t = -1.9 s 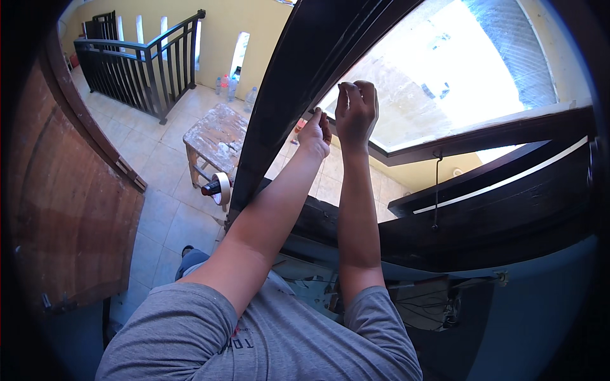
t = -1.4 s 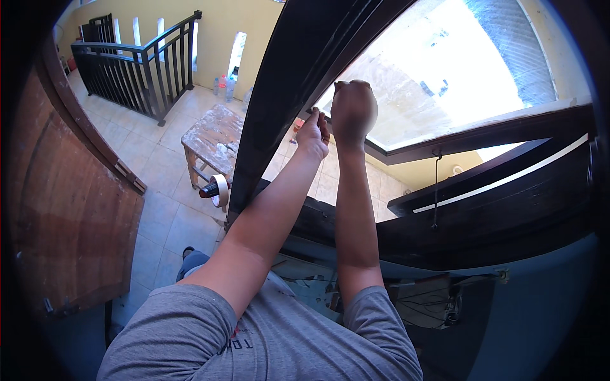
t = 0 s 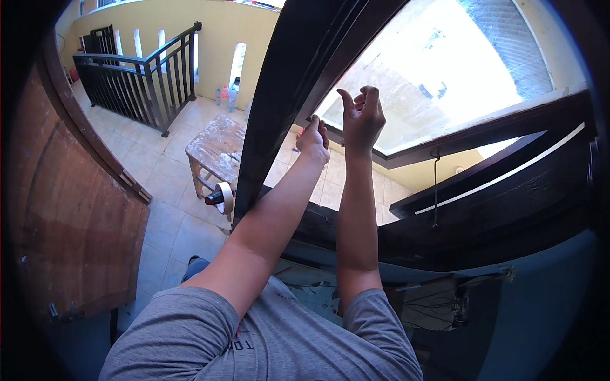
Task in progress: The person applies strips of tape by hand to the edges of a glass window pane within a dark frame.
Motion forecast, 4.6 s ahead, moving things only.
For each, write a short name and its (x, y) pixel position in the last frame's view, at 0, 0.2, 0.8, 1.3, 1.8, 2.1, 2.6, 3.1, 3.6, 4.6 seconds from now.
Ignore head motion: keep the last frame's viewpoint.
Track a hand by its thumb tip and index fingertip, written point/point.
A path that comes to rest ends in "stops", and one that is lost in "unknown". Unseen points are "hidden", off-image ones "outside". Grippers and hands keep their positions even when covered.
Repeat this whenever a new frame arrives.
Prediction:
left hand: (315, 114)/(318, 120) (315, 114)/(318, 119) (317, 126)/(326, 127) (325, 169)/(333, 174) (262, 218)/(278, 222) (211, 229)/(227, 226) (181, 239)/(195, 236) (175, 235)/(188, 235) (159, 163)/(174, 167) (294, 101)/(301, 83)
right hand: (341, 91)/(362, 93) (341, 93)/(358, 96) (335, 112)/(347, 114) (317, 123)/(328, 129) (317, 120)/(325, 127) (313, 120)/(322, 128) (322, 123)/(331, 131) (317, 123)/(325, 130) (324, 127)/(326, 129) (327, 127)/(326, 129)

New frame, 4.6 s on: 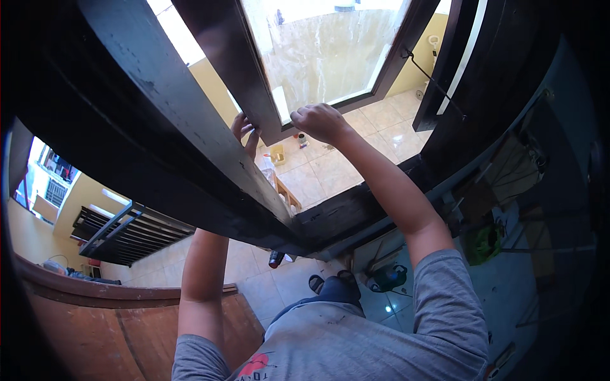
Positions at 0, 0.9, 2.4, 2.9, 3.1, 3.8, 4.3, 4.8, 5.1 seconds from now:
left hand: (258, 128)/(247, 110) (258, 127)/(253, 111) (252, 129)/(247, 113) (257, 127)/(250, 117) (256, 128)/(250, 115) (255, 127)/(250, 111) (217, 221)/(220, 201) (280, 273)/(262, 242) (293, 271)/(265, 236)
right hand: (302, 119)/(303, 121) (300, 120)/(303, 121) (275, 98)/(290, 90) (280, 100)/(292, 77) (280, 102)/(288, 81) (277, 56)/(314, 34) (384, 205)/(396, 210) (395, 203)/(400, 205) (390, 218)/(395, 216)

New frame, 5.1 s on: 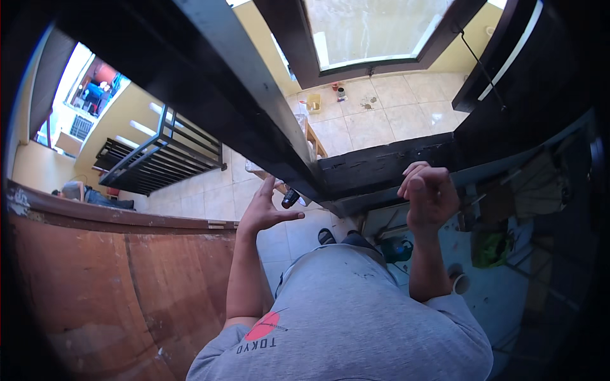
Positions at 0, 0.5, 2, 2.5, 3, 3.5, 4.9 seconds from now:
masking tape roll: (301, 197) (290, 196) (315, 250) (350, 255) (348, 265) (306, 263) (284, 199)
longer strip of masking tape: hidden hidden hidden hidden (363, 238) hidden (413, 230)
left hand: (303, 217)/(283, 178) (300, 200)/(276, 181) (332, 265)/(276, 219) (342, 248)/(342, 251) (350, 247)/(347, 231) (324, 255)/(318, 252) (297, 213)/(295, 208)
right hand: (407, 183)/(412, 183) (372, 222)/(380, 218) (330, 242)/(332, 238) (367, 239)/(372, 237) (390, 226)/(412, 225) (429, 213)/(449, 190) (411, 226)/(405, 217)

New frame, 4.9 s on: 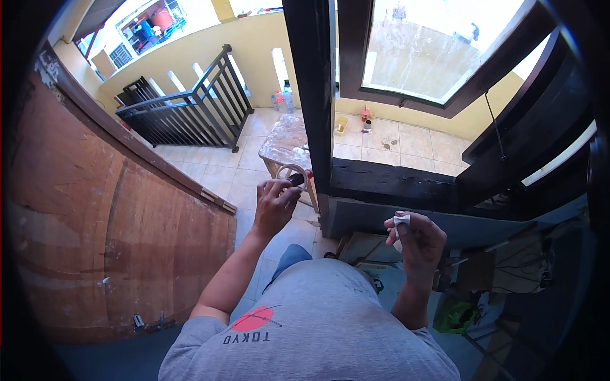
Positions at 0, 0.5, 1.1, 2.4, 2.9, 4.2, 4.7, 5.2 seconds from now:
masking tape roll: (292, 178) (307, 181) stops
longer strip of masking tape: (400, 230) (379, 222) (416, 222) (369, 215) (381, 216) (376, 211) (418, 112) (390, 50)
left hand: (297, 196)/(298, 191) (314, 214)/(305, 203) (385, 235)/(390, 226) (369, 222)/(372, 192) (373, 219)/(377, 213) (365, 212)/(368, 200) (405, 131)/(400, 114) (388, 72)/(384, 71)
right hand: (399, 226)/(397, 214) (383, 220)/(387, 194) (422, 220)/(445, 207) (373, 219)/(375, 201) (384, 222)/(386, 214) (388, 217)/(387, 206) (442, 108)/(442, 101) (398, 34)/(395, 29)

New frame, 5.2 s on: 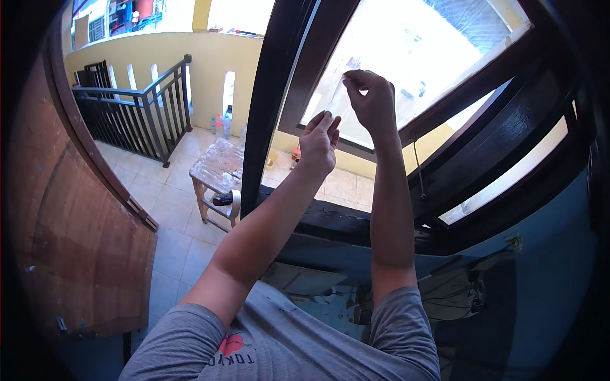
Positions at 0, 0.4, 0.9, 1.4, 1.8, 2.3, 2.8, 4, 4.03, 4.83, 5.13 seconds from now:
longer strip of masking tape: (335, 94) (329, 89) (322, 88) (341, 97) (384, 131) (376, 165) (341, 114) (321, 91) stops
left hand: (328, 114)/(325, 112) (318, 103)/(315, 101) (315, 103)/(313, 102) (320, 100)/(319, 99) (367, 110)/(363, 90) (376, 156)/(386, 105) (339, 137)/(342, 133) (313, 104)/(314, 106) (313, 104)/(313, 106) (314, 99)/(312, 102) (313, 98)/(311, 100)
right hand: (346, 81)/(345, 77) (337, 73)/(339, 71) (331, 72)/(335, 71) (359, 87)/(363, 86) (384, 156)/(399, 155) (384, 146)/(386, 137) (352, 93)/(356, 91) (334, 78)/(335, 75) (334, 77)/(335, 75) (331, 74)/(334, 74) (331, 73)/(334, 74)

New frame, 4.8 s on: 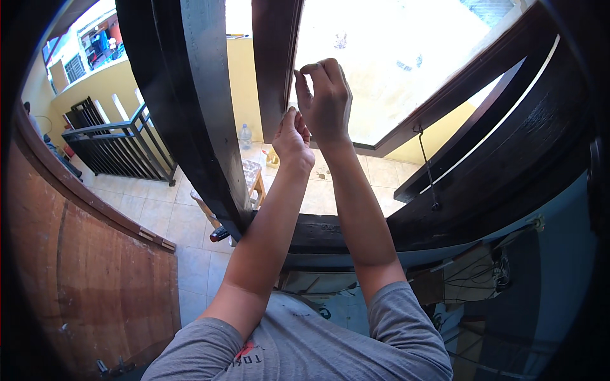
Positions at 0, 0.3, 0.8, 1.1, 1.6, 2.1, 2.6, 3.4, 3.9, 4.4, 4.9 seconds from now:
right hand: (302, 75)/(305, 74) (301, 74)/(304, 75) (302, 77)/(304, 79) (302, 75)/(305, 77) (303, 73)/(304, 73) (300, 72)/(303, 72) (300, 70)/(320, 66) (296, 69)/(323, 73) stops

